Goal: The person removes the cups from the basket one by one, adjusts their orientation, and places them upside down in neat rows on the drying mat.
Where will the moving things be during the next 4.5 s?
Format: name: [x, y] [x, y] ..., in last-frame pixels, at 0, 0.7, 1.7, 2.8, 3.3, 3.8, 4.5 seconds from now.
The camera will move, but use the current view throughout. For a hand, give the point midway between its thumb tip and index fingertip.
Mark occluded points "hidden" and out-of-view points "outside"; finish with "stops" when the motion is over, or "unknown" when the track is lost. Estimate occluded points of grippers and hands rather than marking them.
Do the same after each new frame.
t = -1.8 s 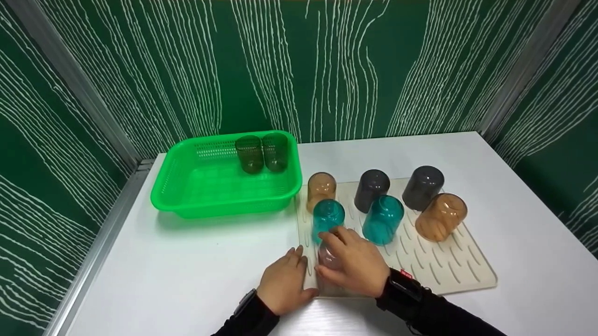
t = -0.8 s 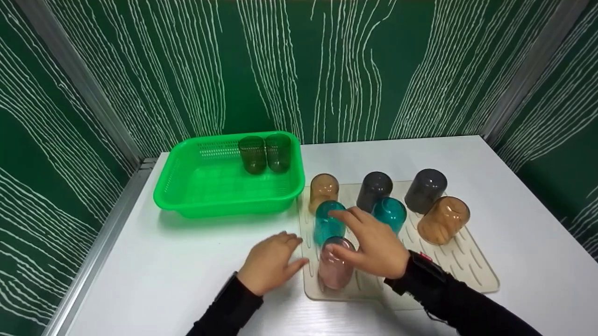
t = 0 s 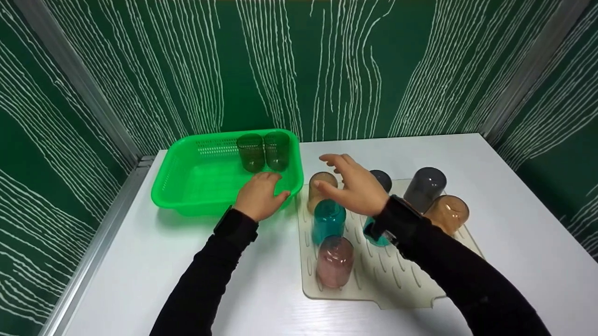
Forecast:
translucent amber cup: [251, 153] [251, 153] [251, 153] [248, 155] [249, 161] [251, 162] [251, 169]
left hand: [297, 184] [293, 197] [289, 201] [266, 162] [260, 171] [260, 172] [260, 162]
right hand: [330, 169] [320, 153] [301, 187] [301, 184] [301, 187] [300, 187] [305, 169]

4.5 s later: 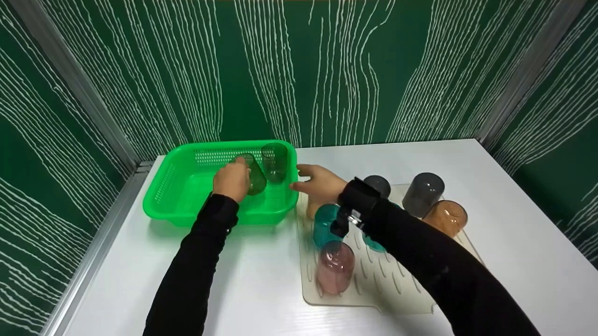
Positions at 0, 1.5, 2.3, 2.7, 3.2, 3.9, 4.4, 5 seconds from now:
translucent amber cup: [250, 175] [336, 191] [383, 210] [395, 223] [393, 258] stops
left hand: [259, 167] [325, 202] [325, 224] [321, 244] [322, 269] [322, 273] unknown
right hand: [304, 174] [361, 171] [399, 187] [407, 203] [393, 237] [389, 249] [389, 250] [384, 236]

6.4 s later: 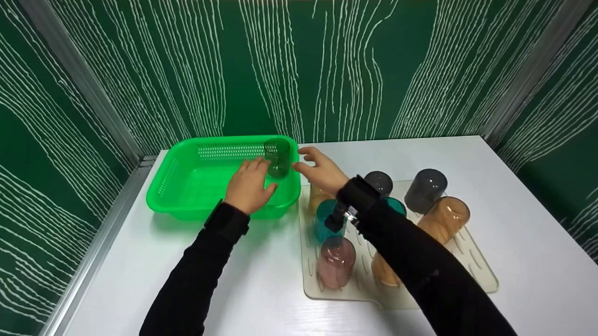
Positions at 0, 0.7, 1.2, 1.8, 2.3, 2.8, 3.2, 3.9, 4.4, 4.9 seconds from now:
translucent pink cup: [278, 159] [278, 159] [276, 158] [275, 159] [273, 170] [274, 159] [279, 148] [325, 159] [344, 189] [358, 202]
left hand: [285, 171] [289, 160] [290, 161] [287, 163] [280, 164] [283, 157] [284, 148] [323, 171] [340, 208] [345, 220]
right hand: [308, 156] [300, 170] [302, 187] [305, 187] [305, 186] [303, 177] [313, 149] [352, 136] [367, 168] [384, 184]

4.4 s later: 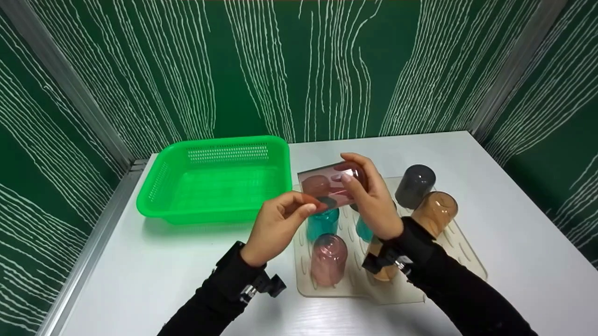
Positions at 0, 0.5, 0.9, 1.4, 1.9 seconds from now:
translucent pink cup: [332, 185] [346, 197] [407, 188] [447, 209] [448, 232]
left hand: [330, 204] [335, 216] [313, 217] [314, 235] [316, 250]
right hand: [356, 164] [372, 179] [430, 170] [461, 189] [457, 210]

